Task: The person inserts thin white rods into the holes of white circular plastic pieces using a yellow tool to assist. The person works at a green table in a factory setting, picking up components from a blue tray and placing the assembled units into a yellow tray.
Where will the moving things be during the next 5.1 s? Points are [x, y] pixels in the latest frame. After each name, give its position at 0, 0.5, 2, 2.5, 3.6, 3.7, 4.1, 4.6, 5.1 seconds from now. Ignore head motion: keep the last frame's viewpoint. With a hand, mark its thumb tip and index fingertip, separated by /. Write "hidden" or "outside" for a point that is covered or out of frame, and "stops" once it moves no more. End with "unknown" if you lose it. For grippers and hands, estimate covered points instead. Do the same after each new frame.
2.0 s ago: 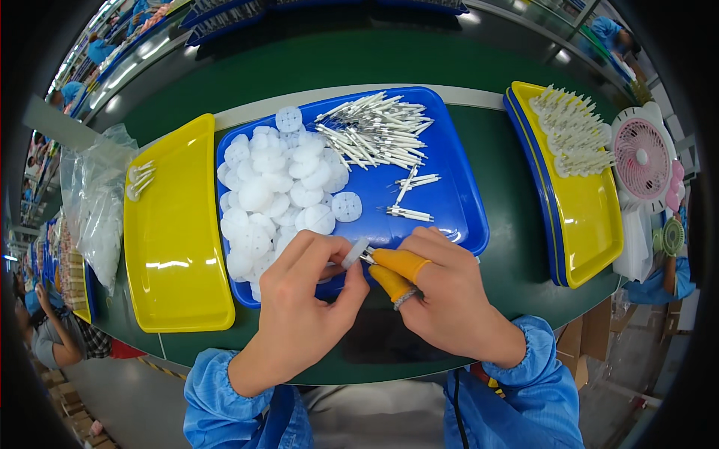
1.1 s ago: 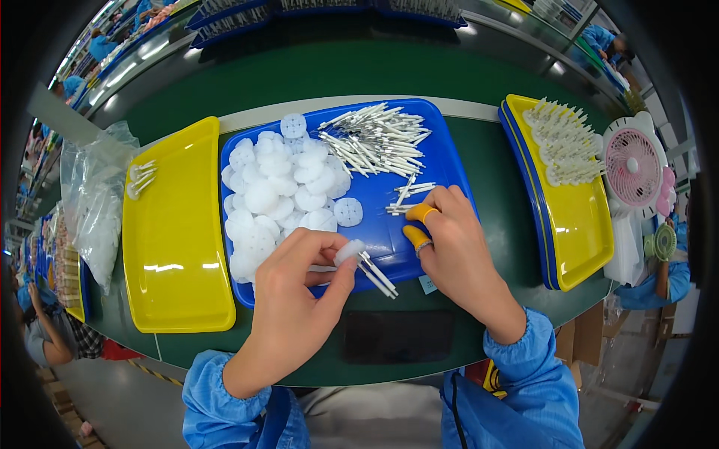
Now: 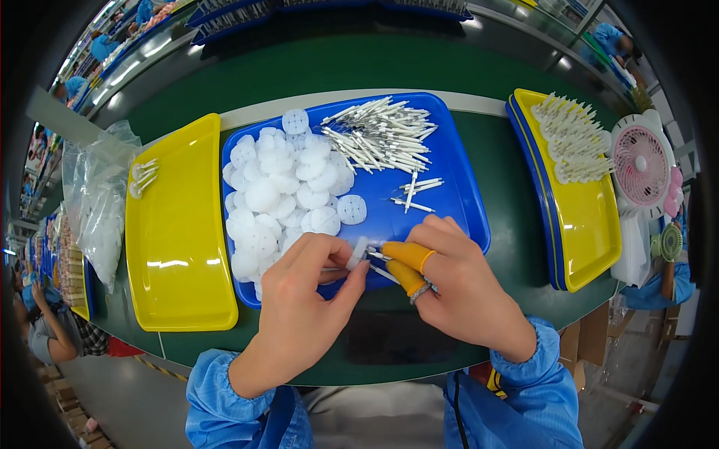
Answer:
white round plastic disc: [357, 253] [358, 260] [352, 250] [356, 259] [133, 208] stops
thin white rod: [382, 256] [368, 267] hidden hidden hidden hidden hidden hidden hidden
thin white rod: [417, 205] [417, 205] [372, 257] [366, 263] hidden hidden hidden hidden hidden
thin white rod: [410, 192] [410, 192] [410, 192] [410, 192] [424, 205] [419, 207] [410, 220] [376, 256] [379, 252]
left hand: [357, 268]/[347, 254] [358, 279]/[355, 263] [354, 265]/[344, 249] [357, 276]/[352, 260] [139, 201]/[132, 202] [170, 188]/[160, 184] [300, 271]/[299, 241] [356, 257]/[355, 234] [351, 257]/[341, 241]
right hand: [417, 290]/[390, 254] [392, 305]/[378, 275] [409, 294]/[386, 262] [397, 297]/[391, 285] [430, 221]/[430, 199] [426, 226]/[423, 202] [416, 236]/[409, 214] [406, 288]/[382, 249] [409, 290]/[386, 249]

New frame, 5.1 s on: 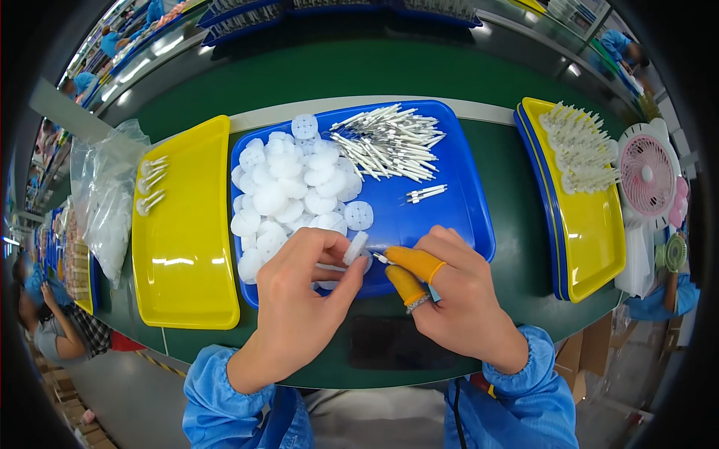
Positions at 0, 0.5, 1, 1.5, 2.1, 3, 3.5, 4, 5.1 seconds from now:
white round plastic disc: [355, 248] [365, 254] [365, 264] [359, 256] [356, 256] [363, 264] [349, 250] [351, 255] [346, 251]
thin white rod: [384, 259] [380, 260] [377, 269] [385, 282] [389, 283] hidden hidden hidden hidden
thin white rod: [429, 194] [429, 194] [429, 194] [426, 205] [384, 267] [372, 269] hidden hidden hidden
thin white rod: [427, 190] [427, 190] [427, 190] [427, 190] [427, 190] [427, 190] [417, 204] [378, 263] hidden
left hand: [356, 263]/[348, 247] [361, 270]/[351, 256] [357, 280]/[357, 266] [354, 266]/[353, 250] [356, 267]/[357, 250] [363, 281]/[359, 265] [350, 261]/[347, 242] [354, 266]/[352, 248] [354, 265]/[348, 250]
right hand: [413, 297]/[391, 256] [410, 298]/[394, 266] [398, 297]/[385, 271] [446, 218]/[433, 200] [420, 295]/[389, 261] [397, 292]/[380, 269] [436, 211]/[426, 194] [419, 296]/[386, 259] [400, 251]/[389, 238]

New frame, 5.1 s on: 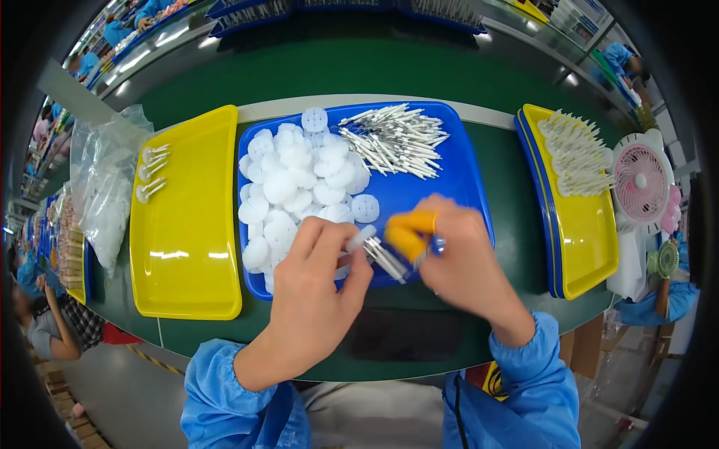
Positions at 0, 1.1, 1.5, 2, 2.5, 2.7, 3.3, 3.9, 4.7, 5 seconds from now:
white round plastic disc: [361, 238] [367, 245] [370, 250] [367, 247] [141, 214] [143, 204] stops
white round plastic disc: hidden hidden hidden hidden hidden hidden hidden [371, 234] [373, 241] [373, 252]
thin white rod: hidden [395, 254] [383, 256] [377, 250] hidden hidden hidden hidden hidden hidden
thin white rod: hidden hidden hidden hidden [429, 208] [436, 207] [424, 212] [404, 243] [390, 252] [386, 258]
left hand: [361, 255]/[357, 240] [366, 258]/[360, 244] [368, 264]/[362, 251] [364, 265]/[360, 251] [142, 214]/[140, 216] [142, 205]/[139, 210] [258, 207]/[243, 191] [368, 247]/[375, 214] [373, 255]/[369, 240] [367, 265]/[367, 250]
right hand: [405, 243]/[395, 231] [430, 287]/[402, 252] [411, 292]/[392, 260] [397, 277]/[386, 263] [453, 227]/[446, 211] [454, 228]/[449, 211] [435, 232]/[427, 209] [423, 279]/[404, 237] [413, 289]/[401, 260] [410, 289]/[400, 265]

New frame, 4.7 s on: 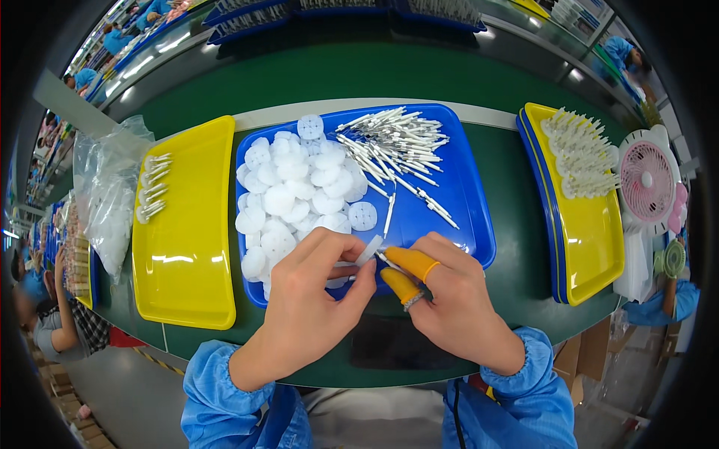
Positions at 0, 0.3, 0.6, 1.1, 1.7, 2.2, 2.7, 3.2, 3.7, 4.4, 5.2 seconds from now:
white round plastic disc: [368, 250] [366, 261] [367, 260] [352, 252] [361, 253] [361, 264] [359, 255] [360, 259] [358, 256] [362, 267] [348, 255]
thin white rod: [386, 260] [382, 266] [379, 261] [387, 278] hidden hidden hidden hidden hidden hidden hidden
thin white rod: hidden hidden hidden [414, 238] [387, 257] [375, 265] hidden hidden hidden hidden hidden
thin white rod: hidden hidden hidden [448, 202] [448, 202] [448, 202] [446, 196] [380, 268] [386, 253] [374, 268] hidden
thin white rod: [389, 214] [389, 214] [389, 214] [389, 214] [389, 214] [389, 214] [389, 214] [389, 214] [389, 214] [389, 214] [390, 255]
left hand: [368, 264]/[364, 250] [362, 274]/[362, 259] [367, 276]/[364, 257] [356, 263]/[356, 248] [361, 264]/[353, 255] [358, 275]/[356, 262] [356, 259]/[355, 243] [358, 264]/[356, 247] [358, 264]/[347, 254] [364, 281]/[360, 263] [353, 262]/[347, 249]
right hand: [410, 297]/[397, 268] [406, 298]/[395, 274] [400, 288]/[388, 269] [432, 261]/[425, 242] [420, 291]/[393, 258] [401, 303]/[394, 284] [460, 206]/[459, 194] [419, 301]/[386, 262] [422, 281]/[394, 252] [399, 302]/[392, 287] [411, 282]/[397, 257]

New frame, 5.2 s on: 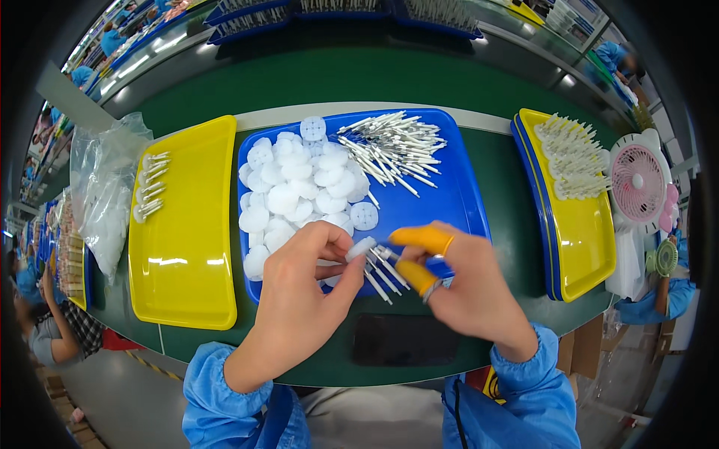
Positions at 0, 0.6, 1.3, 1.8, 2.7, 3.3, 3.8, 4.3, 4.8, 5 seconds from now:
white round plastic disc: [361, 249] [362, 247] [367, 254] [345, 235] [134, 234] stops
white round plastic disc: hidden hidden hidden hidden hidden [298, 217] [374, 247] [372, 248] [371, 261] [364, 244]
thin white rod: [392, 254] [383, 251] [376, 259] hidden hidden hidden hidden hidden hidden hidden
thin white rod: hidden hidden hidden hidden [411, 200] [411, 247] [390, 259] [387, 255] [380, 264] [388, 266]
left hand: [356, 261]/[350, 248] [356, 260]/[348, 252] [364, 270]/[357, 256] [348, 252]/[340, 236] [145, 234]/[134, 231] [290, 236]/[298, 214] [373, 259]/[373, 238] [371, 264]/[367, 248] [370, 278]/[368, 257] [360, 256]/[359, 239]
right hand: [412, 280]/[398, 256] [416, 291]/[393, 258] [402, 297]/[390, 277] [405, 238]/[391, 222] [432, 216]/[431, 206] [425, 266]/[406, 230] [420, 296]/[398, 257] [417, 294]/[401, 260] [397, 285]/[386, 264] [407, 248]/[395, 233]

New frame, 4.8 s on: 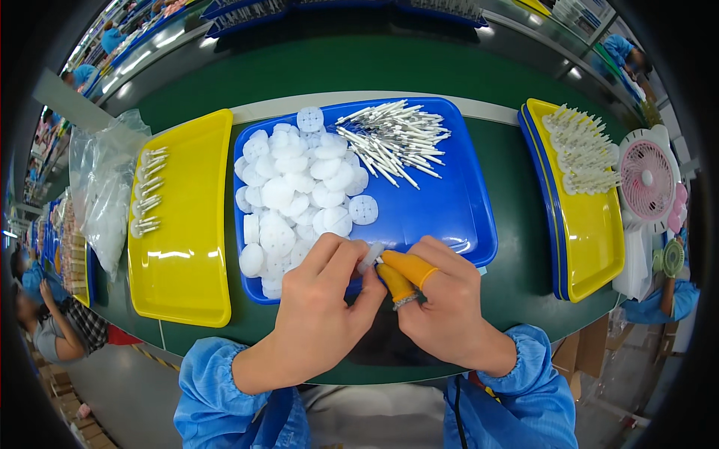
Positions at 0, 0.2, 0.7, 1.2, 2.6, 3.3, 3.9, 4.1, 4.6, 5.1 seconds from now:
white round plastic disc: [370, 257] [362, 239] [361, 238] [357, 239] [357, 237] [351, 237] [347, 236] [345, 235] [352, 239] [356, 244]
thin white rod: hidden hidden [407, 230] [385, 245] hidden hidden hidden hidden hidden hidden
thin white rod: hidden hidden hidden hidden hidden [392, 208] [402, 199] [398, 200] [380, 249] [369, 250]
left hand: [369, 275]/[367, 253] [359, 252]/[357, 234] [359, 250]/[358, 233] [358, 251]/[354, 233] [354, 247]/[351, 230] [350, 247]/[344, 234] [350, 246]/[344, 233] [348, 245]/[344, 231] [353, 250]/[350, 234] [357, 257]/[349, 245]
right hand: [397, 283]/[385, 261] [407, 244]/[395, 228] [426, 253]/[412, 227] [421, 281]/[397, 246] [392, 173]/[388, 156] [431, 237]/[425, 217] [420, 216]/[412, 201] [421, 213]/[410, 194] [414, 281]/[385, 246] [398, 289]/[380, 260]

